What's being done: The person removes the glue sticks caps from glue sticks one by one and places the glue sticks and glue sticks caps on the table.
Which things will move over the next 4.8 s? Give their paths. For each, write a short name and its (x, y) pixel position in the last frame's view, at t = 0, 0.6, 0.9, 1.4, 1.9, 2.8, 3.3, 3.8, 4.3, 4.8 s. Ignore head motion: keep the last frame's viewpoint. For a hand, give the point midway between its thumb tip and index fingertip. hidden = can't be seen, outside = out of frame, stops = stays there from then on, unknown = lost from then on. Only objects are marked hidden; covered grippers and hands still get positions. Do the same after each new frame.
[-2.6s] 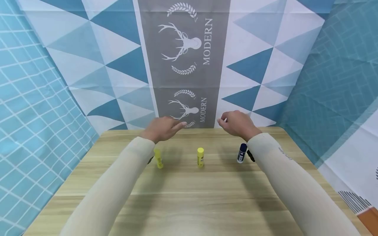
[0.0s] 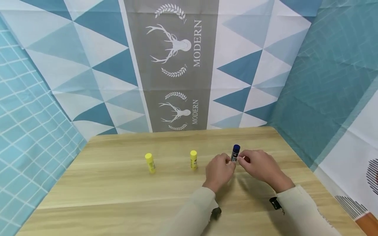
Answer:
left hand: (231, 163) (231, 159) (233, 158) (234, 159) (235, 159) (238, 153) (236, 156) (237, 161) (232, 160) (235, 159)
right hand: (237, 161) (238, 166) (240, 167) (239, 169) (238, 169) (244, 156) (239, 157) (241, 156) (237, 157) (241, 157)

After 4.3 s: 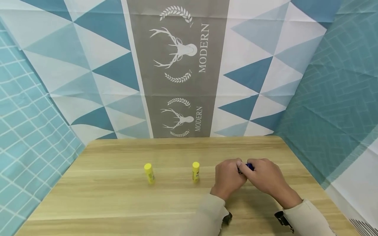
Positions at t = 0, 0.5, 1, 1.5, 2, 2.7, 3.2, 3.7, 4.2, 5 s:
dark blue glue stick cap: (249, 167) (253, 166) (259, 163) (260, 163) (262, 163) (263, 167) (264, 171) (265, 176) (262, 182) (258, 191)
right hand: (245, 171) (249, 171) (250, 167) (251, 168) (253, 168) (254, 172) (255, 175) (256, 179) (255, 186) (254, 196)

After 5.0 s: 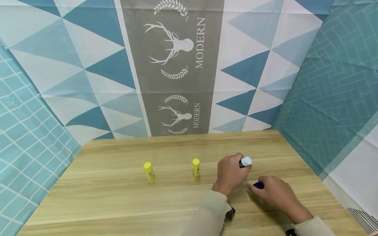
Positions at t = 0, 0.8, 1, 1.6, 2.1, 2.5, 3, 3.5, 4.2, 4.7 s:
dark blue glue stick body: (244, 163) (245, 162) (245, 162) (244, 162) (243, 161) (243, 161) (242, 159) (246, 158) (251, 159) (251, 166)
dark blue glue stick cap: (259, 186) (259, 191) (259, 191) (259, 193) (259, 194) (259, 194) (257, 196) stops
left hand: (243, 167) (245, 167) (245, 166) (245, 167) (243, 167) (243, 165) (244, 160) (249, 158) (249, 156) (238, 159)
right hand: (254, 191) (254, 198) (255, 198) (254, 200) (253, 200) (253, 199) (251, 182) (249, 166) (247, 167) (249, 173)

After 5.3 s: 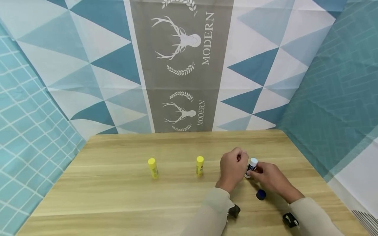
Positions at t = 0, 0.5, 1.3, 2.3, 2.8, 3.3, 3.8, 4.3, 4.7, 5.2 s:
yellow glue stick cap: (200, 159) (200, 159) (200, 159) (200, 159) (200, 159) (200, 159) (201, 159) (204, 156) (204, 159) (208, 164)
left hand: (241, 159) (243, 159) (246, 177) (189, 155) (201, 159) (202, 170) (203, 168) (207, 166) (204, 165) (202, 168)
right hand: (249, 175) (247, 176) (252, 185) (239, 182) (236, 183) (236, 186) (235, 187) (234, 184) (222, 181) (212, 175)

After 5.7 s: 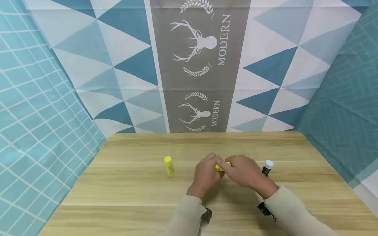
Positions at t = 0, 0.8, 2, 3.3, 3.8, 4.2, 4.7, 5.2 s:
yellow glue stick body: (218, 168) (217, 169) (220, 170) (221, 169) (217, 164) (214, 162) stops
yellow glue stick cap: (227, 164) (227, 167) (230, 168) (232, 166) (244, 159) (244, 162) (237, 173) (236, 178)
left hand: (219, 169) (216, 172) (220, 174) (221, 173) (214, 169) (212, 167) stops
right hand: (223, 169) (223, 172) (226, 173) (229, 172) (241, 164) (240, 168) (233, 177) (232, 184)

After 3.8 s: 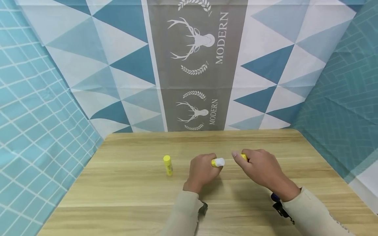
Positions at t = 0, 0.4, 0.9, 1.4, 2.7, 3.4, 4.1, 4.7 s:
yellow glue stick body: (216, 163) (214, 161) (212, 160) (212, 160) (212, 159) (213, 159) (214, 157) (216, 154)
yellow glue stick cap: (243, 157) (243, 160) (236, 171) (235, 176) (227, 184) (226, 187) (224, 190) (224, 191)
left hand: (213, 167) (211, 166) (210, 165) (210, 164) (210, 163) (212, 164) (215, 158) (217, 155)
right hand: (240, 162) (239, 166) (232, 175) (231, 182) (218, 187) (220, 191) (217, 195) (222, 186)

